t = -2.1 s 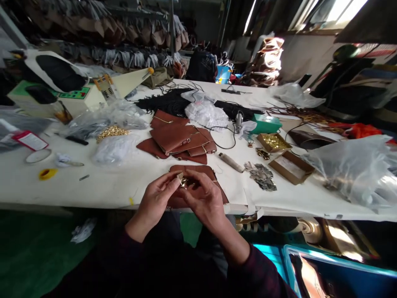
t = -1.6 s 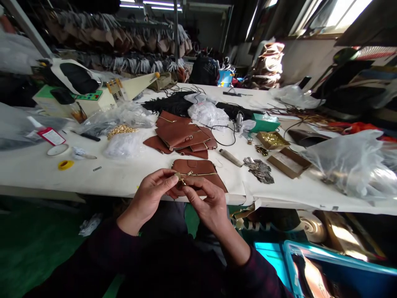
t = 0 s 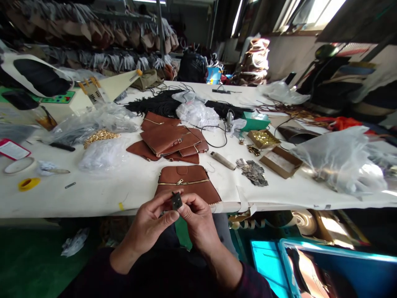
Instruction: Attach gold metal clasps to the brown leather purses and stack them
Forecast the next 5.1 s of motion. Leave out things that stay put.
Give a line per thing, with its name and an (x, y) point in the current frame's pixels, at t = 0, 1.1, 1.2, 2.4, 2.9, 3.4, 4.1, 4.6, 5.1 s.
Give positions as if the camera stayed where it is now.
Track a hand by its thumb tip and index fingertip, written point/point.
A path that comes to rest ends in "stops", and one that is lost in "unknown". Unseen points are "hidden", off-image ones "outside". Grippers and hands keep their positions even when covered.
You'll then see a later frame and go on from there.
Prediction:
gold metal clasp: (177, 200) (122, 184) (109, 183) (15, 199) (81, 201) (103, 206) (108, 207) (118, 212) (86, 218)
small awl tool: (60, 171) (60, 171) (60, 171) (65, 171) (113, 205) (124, 216) (127, 211) (130, 216) (101, 218)
left hand: (179, 209)/(180, 189) (112, 178)/(130, 179) (101, 180)/(117, 180) outside/(33, 190) (65, 209)/(90, 191) (89, 215)/(112, 194) (99, 215)/(116, 197) (106, 220)/(122, 201) (75, 224)/(99, 207)
right hand: (178, 204)/(178, 204) (203, 157)/(207, 156) (181, 159)/(184, 156) (52, 168)/(50, 176) (93, 210)/(96, 214) (122, 209)/(123, 229) (115, 215)/(123, 226) (121, 217)/(124, 228) (78, 224)/(87, 232)

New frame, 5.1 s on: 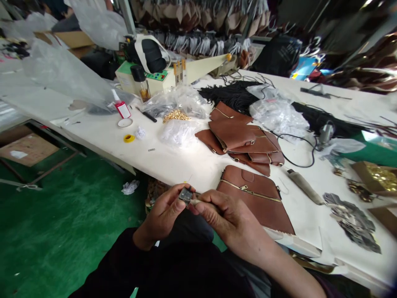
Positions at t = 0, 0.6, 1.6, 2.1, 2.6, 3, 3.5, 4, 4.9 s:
gold metal clasp: (185, 195) (144, 171) (160, 170) (259, 228) (306, 247) (303, 248) (297, 248) (299, 251) (294, 245)
small awl tool: (195, 201) (170, 160) (147, 141) stops
left hand: (182, 199)/(192, 189) (140, 171)/(153, 168) (166, 174)/(161, 162) (260, 236)/(257, 209) (311, 260)/(304, 240) (309, 260)/(305, 243) (299, 262)/(294, 242) (301, 265)/(296, 246) (291, 243)/(280, 231)
right hand: (197, 205)/(193, 213) (162, 159)/(167, 165) (165, 166)/(169, 167) (267, 231)/(262, 222) (315, 254)/(309, 245) (312, 249)/(306, 245) (308, 252)/(308, 248) (313, 251)/(305, 251) (296, 261)/(294, 257)

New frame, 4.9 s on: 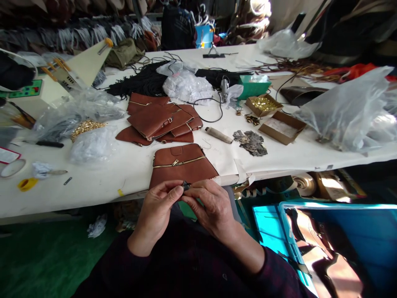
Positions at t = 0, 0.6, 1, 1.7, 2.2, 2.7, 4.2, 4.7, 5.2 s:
gold metal clasp: (185, 187) (184, 188) (184, 192) (206, 203) (198, 184) (183, 175) (171, 176) (178, 159) (182, 153)
left hand: (181, 187)/(180, 182) (177, 181)/(180, 182) (177, 181)/(180, 184) (202, 198)/(200, 195) (193, 176)/(195, 180) (180, 173)/(181, 177) (173, 168)/(167, 175) (171, 153)/(170, 149) (173, 156)/(171, 145)
right hand: (185, 198)/(184, 196) (195, 190)/(194, 187) (189, 202)/(192, 185) (213, 196)/(210, 203) (199, 189)/(199, 182) (186, 174)/(189, 169) (178, 178)/(177, 169) (180, 161)/(182, 164) (183, 153)/(184, 156)

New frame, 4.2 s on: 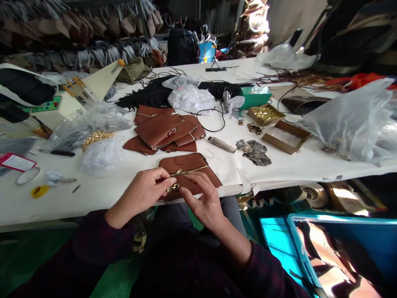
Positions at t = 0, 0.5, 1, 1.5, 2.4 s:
gold metal clasp: (174, 186) (181, 169) (185, 162) (186, 163) (189, 181)
brown leather zippered purse: (188, 174) (188, 174) (188, 174) (182, 182) (184, 196)
left hand: (176, 178)/(171, 185) (174, 163)/(173, 158) (176, 165)/(174, 155) (177, 165)/(177, 163) (180, 185)/(191, 174)
right hand: (181, 188)/(180, 179) (183, 171)/(185, 173) (186, 162)/(187, 165) (186, 164)/(187, 167) (190, 184)/(192, 188)

